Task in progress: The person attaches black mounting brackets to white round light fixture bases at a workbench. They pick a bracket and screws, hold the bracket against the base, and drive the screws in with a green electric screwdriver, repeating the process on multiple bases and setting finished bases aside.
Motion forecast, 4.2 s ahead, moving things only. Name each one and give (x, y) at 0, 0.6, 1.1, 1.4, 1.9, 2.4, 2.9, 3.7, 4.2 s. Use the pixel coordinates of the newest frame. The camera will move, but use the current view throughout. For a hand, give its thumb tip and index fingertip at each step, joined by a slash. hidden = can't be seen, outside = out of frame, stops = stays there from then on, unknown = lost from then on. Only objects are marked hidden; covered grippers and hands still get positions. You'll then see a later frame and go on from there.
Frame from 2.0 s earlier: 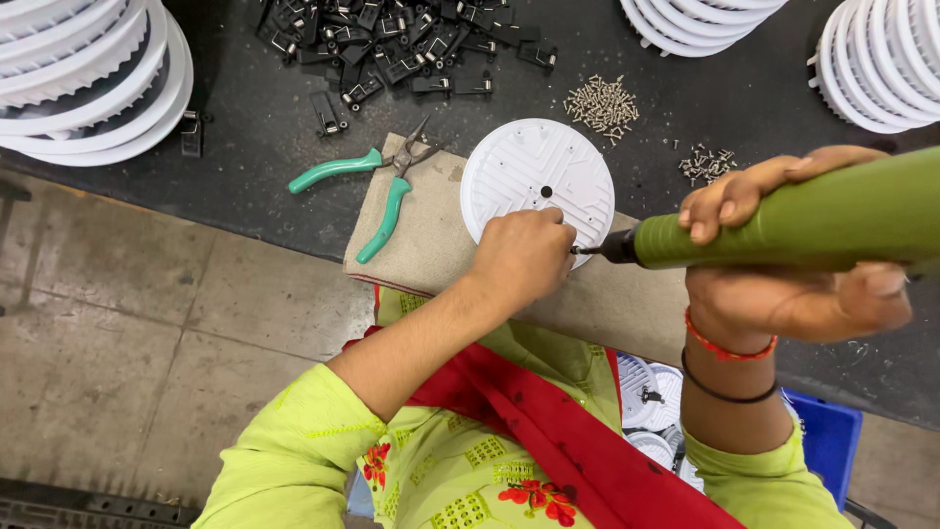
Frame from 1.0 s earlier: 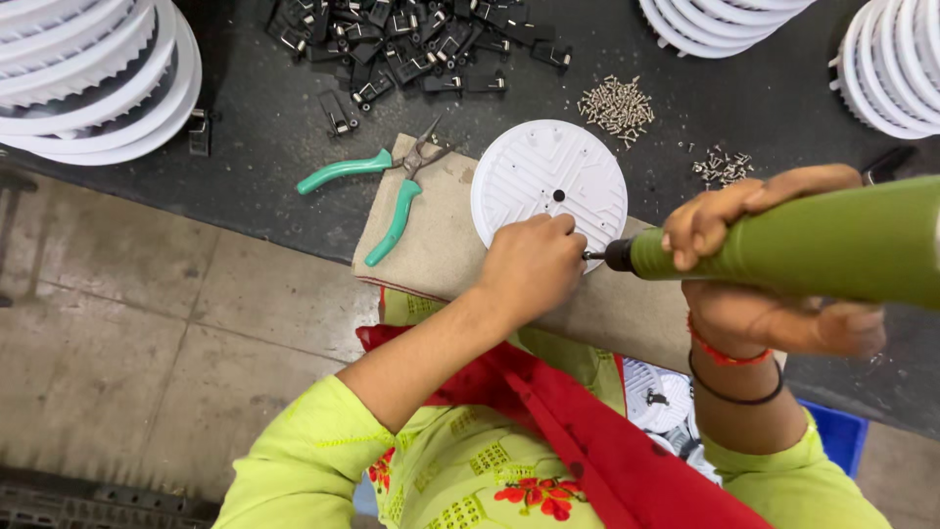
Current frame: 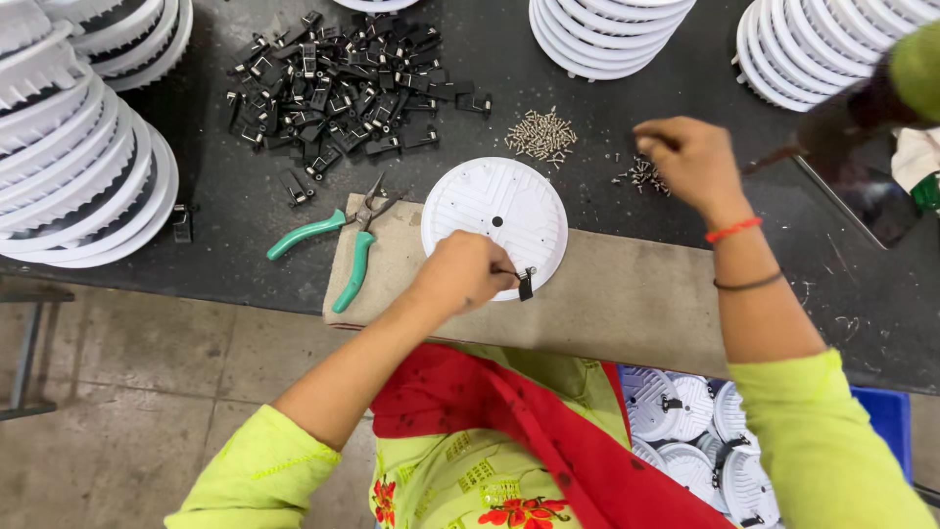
green electric screwdriver: (896, 91) (896, 91) (896, 91) (896, 91) (896, 91) (896, 91) (896, 91) (896, 91) (853, 143)
white round fixture base: (495, 226) (500, 226) (502, 227) (504, 226) (508, 222) stops
black mounting bracket: (526, 284) (530, 282) (535, 279) (538, 279) (541, 277) (545, 280) (547, 281) (551, 282) (557, 269)
small metal screw: hidden hidden hidden (611, 174) (541, 258) (530, 273) (534, 277) (541, 280) (532, 276)
left hand: (514, 283)/(511, 277) (520, 304)/(513, 243) (540, 298)/(514, 243) (543, 296)/(517, 241) (547, 296)/(514, 230) (546, 294)/(518, 228) (548, 295)/(522, 229) (549, 293)/(522, 229) (564, 285)/(519, 227)
right hand: (637, 134)/(636, 121) (601, 187)/(600, 175) (619, 173)/(614, 166) (621, 172)/(608, 162) (557, 264)/(549, 250) (548, 280)/(536, 270) (553, 283)/(542, 273) (557, 283)/(551, 272) (769, 155)/(817, 93)

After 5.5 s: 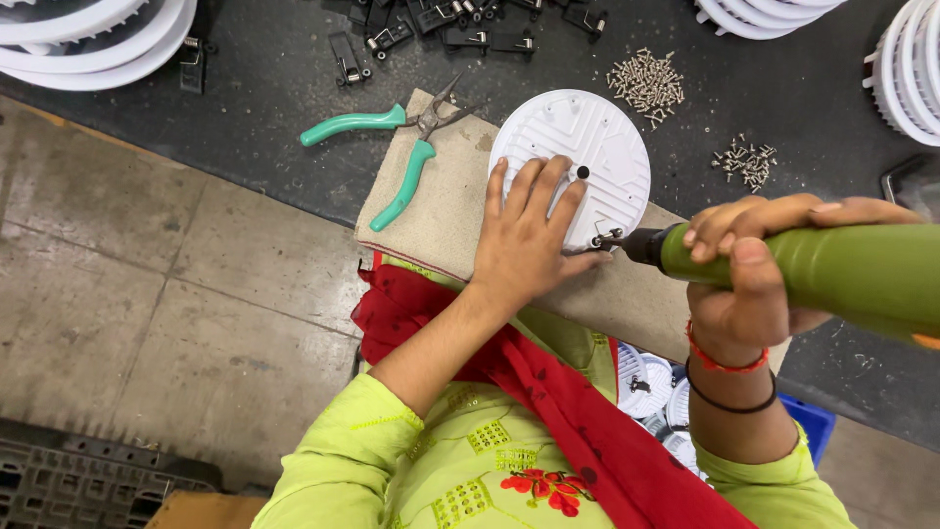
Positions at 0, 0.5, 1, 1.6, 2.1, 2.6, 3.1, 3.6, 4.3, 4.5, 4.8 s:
green electric screwdriver: (815, 272) (816, 279) (817, 289) (895, 219) (881, 252) (838, 278) (831, 270) (814, 267) outside stops
white round fixture base: (570, 172) (570, 171) (571, 171) (572, 205) (566, 216) (568, 203) (568, 200) (568, 200) (553, 198) (548, 172) (548, 172)
black mounting bracket: (607, 240) (603, 237) (597, 235) hidden hidden (591, 119) (600, 109) stops
black mounting bracket: hidden hidden hidden hidden hidden (494, 47) (507, 54) (498, 89) (509, 249) (533, 253) (546, 259)
left hand: (602, 260)/(578, 181) (605, 264)/(583, 185) (609, 268)/(586, 190) (617, 294)/(604, 262) (545, 140)/(556, 131) (563, 125)/(558, 114) (502, 53)/(516, 24) (514, 102)/(505, 67) (505, 246)/(507, 230) (517, 251)/(522, 240) (535, 261)/(533, 247)
right hand: (749, 234)/(826, 216) (764, 248)/(842, 225) (740, 266)/(804, 219) (911, 207)/outside (774, 222)/(838, 207) (685, 253)/(753, 227) (712, 248)/(774, 229) (661, 248)/(718, 230) (551, 264)/(561, 246) (560, 251)/(563, 233) (558, 268)/(561, 256)

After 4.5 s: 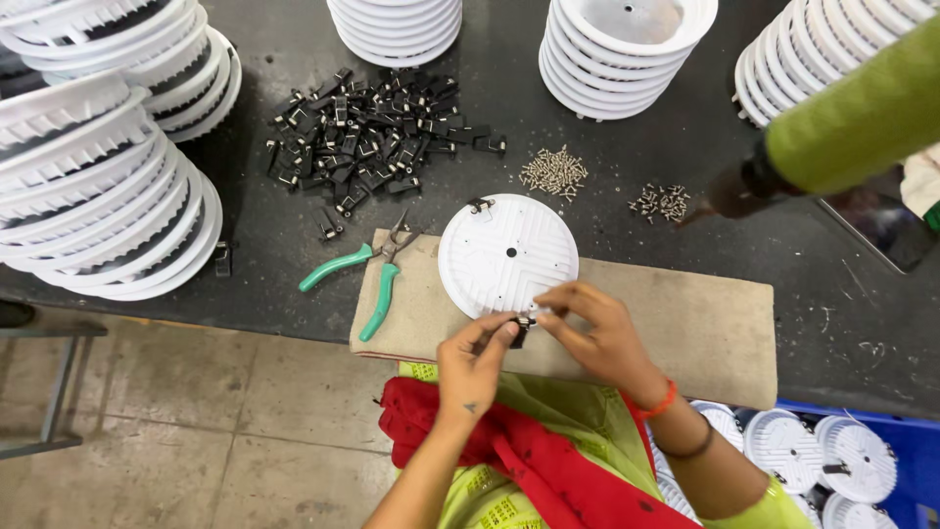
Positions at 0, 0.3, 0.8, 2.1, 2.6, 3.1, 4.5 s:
green electric screwdriver: (852, 125) (852, 125) (852, 125) (852, 125) (852, 125) (852, 125) (763, 249)
black mounting bracket: (521, 328) (535, 330) (536, 333) (558, 323) (544, 302) (549, 309) (562, 302)
small metal screw: hidden hidden hidden hidden (650, 211) (595, 263) (563, 301)
left hand: (511, 329)/(514, 318) (525, 334)/(520, 322) (526, 338)/(525, 342) (544, 301)/(540, 292) (541, 300)/(530, 297) (547, 309)/(534, 309) (556, 306)/(547, 306)
right hand: (543, 320)/(542, 303) (551, 335)/(550, 323) (555, 330)/(553, 325) (549, 334)/(573, 336) (656, 213)/(650, 203) (608, 269)/(599, 258) (687, 250)/(711, 217)

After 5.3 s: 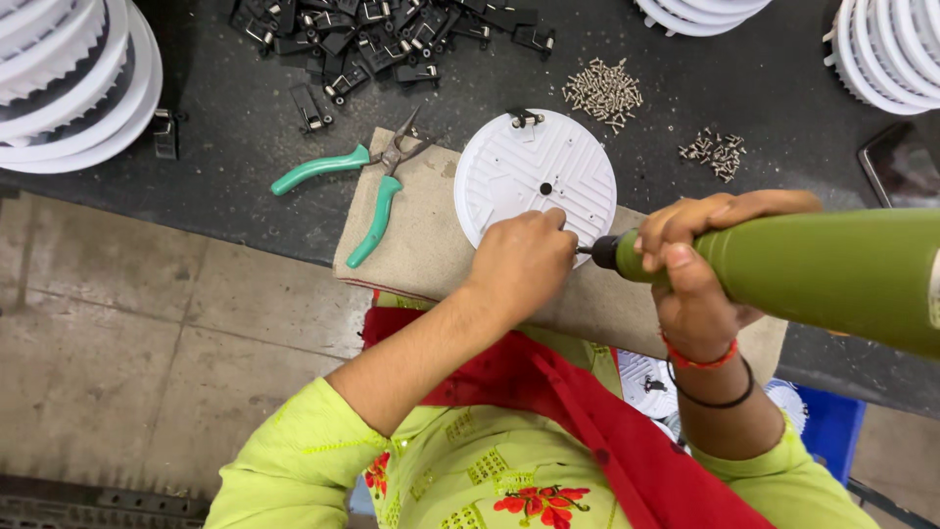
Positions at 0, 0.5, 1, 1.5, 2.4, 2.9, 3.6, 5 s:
green electric screwdriver: (786, 267) (918, 201) outside outside outside outside outside (857, 233)
white round fixture base: (536, 190) (529, 185) (505, 193) (512, 190) (518, 187) (524, 188) (518, 185) (536, 188)
black mounting bracket: (577, 251) (550, 254) (533, 255) (547, 248) (552, 248) (556, 249) (546, 254) (578, 248)
small metal screw: hidden hidden hidden hidden (680, 174) (553, 243) (539, 236) (579, 255)
left hand: (563, 253)/(555, 258) (541, 260)/(541, 234) (522, 254)/(510, 243) (536, 250)/(524, 237) (543, 264)/(532, 190) (548, 261)/(541, 191) (542, 261)/(535, 194) (565, 265)/(556, 194)
right hand: (684, 242)/(735, 216) (699, 199)/(732, 163) (762, 186)/(722, 147) (682, 157)/(689, 152) (681, 165)/(687, 157) (562, 257)/(565, 242) (545, 258)/(547, 248) (712, 222)/(758, 193)

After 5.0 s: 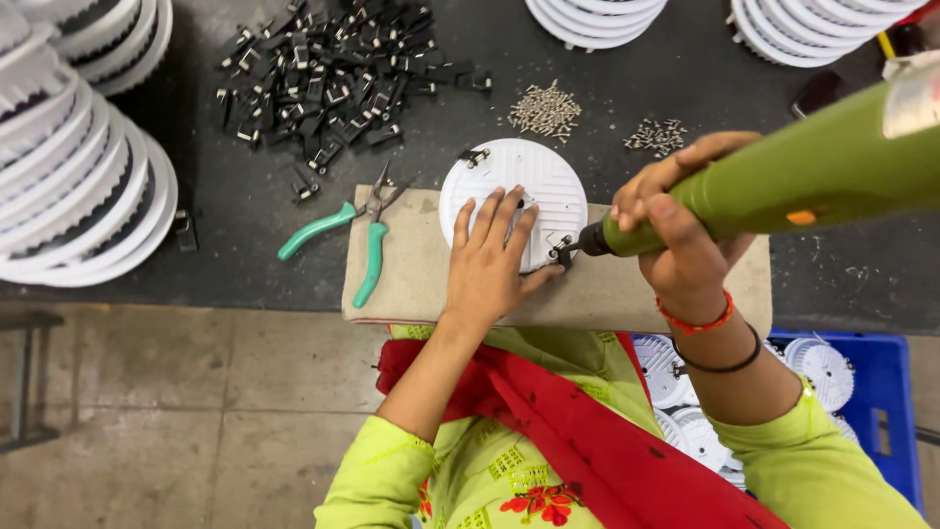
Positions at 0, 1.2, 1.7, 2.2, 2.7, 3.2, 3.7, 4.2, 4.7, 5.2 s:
green electric screwdriver: (778, 176) (722, 240) (838, 89) outside stops
white round fixture base: (513, 207) (514, 206) (518, 261) (575, 248) (567, 243) (751, 294) (901, 270) (917, 266) stops
black mounting bracket: (473, 156) (473, 156) (478, 205) (512, 206) (500, 210) hidden hidden hidden hidden hidden
black mounting bracket: (564, 251) (579, 256) (548, 314) (529, 277) (488, 254) hidden hidden hidden hidden hidden
left hand: (557, 270)/(532, 208) (574, 275)/(547, 209) (513, 342)/(525, 273) (487, 295)/(500, 252) (448, 268)/(452, 236) (555, 330)/(554, 288) (475, 393)/(482, 395) (418, 376)/(403, 356) (492, 301)/(478, 271) (511, 299)/(500, 270)
right hand: (659, 197)/(690, 164) (625, 239)/(660, 218) (639, 167)/(669, 112) (543, 322)/(552, 250) (523, 252)/(523, 225) (801, 315)/(810, 304) (872, 323)/(860, 316) (711, 276)/(717, 279) (649, 221)/(657, 222) (644, 219)/(652, 219)

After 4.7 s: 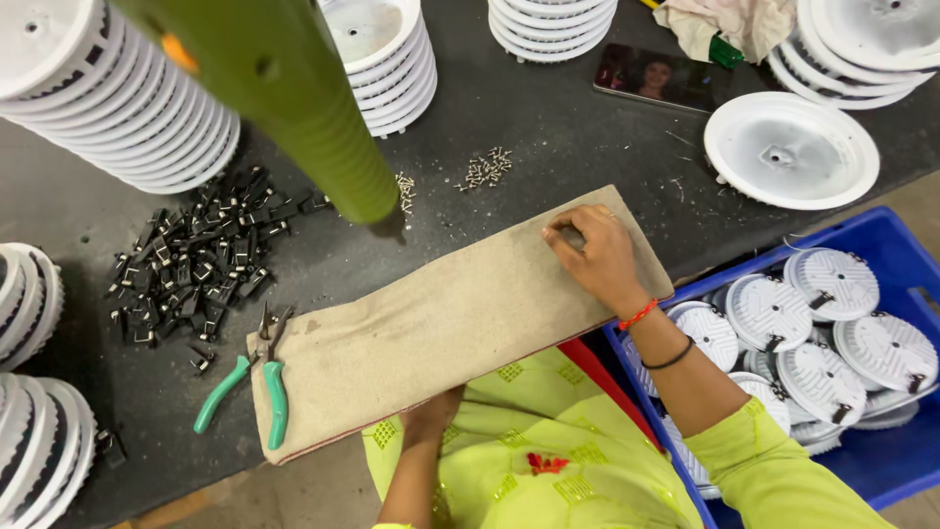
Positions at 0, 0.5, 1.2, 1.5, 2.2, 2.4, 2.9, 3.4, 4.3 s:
green electric screwdriver: (286, 96) (286, 96) (286, 96) (286, 96) (286, 96) (286, 96) (405, 64) (549, 177) (525, 187)
white round fixture base: (364, 26) (364, 26) hidden hidden (315, 23) (204, 51) (405, 331) (407, 300) (391, 294)
left hand: (468, 365)/(446, 343) (485, 355)/(465, 333) (515, 481)/(533, 473) (359, 112)/(358, 91) (325, 29)/(322, 1) (197, 45)/(190, 33) (352, 278)/(358, 281) (416, 291)/(407, 272) (408, 282)/(406, 267)
right hand: (548, 231)/(557, 229) (543, 232)/(551, 228) (554, 243)/(563, 238) (557, 242)/(566, 237) (560, 210)/(565, 209) (551, 136)/(550, 105) (386, 93)/(382, 45) (515, 224)/(519, 172) (486, 241)/(497, 208)

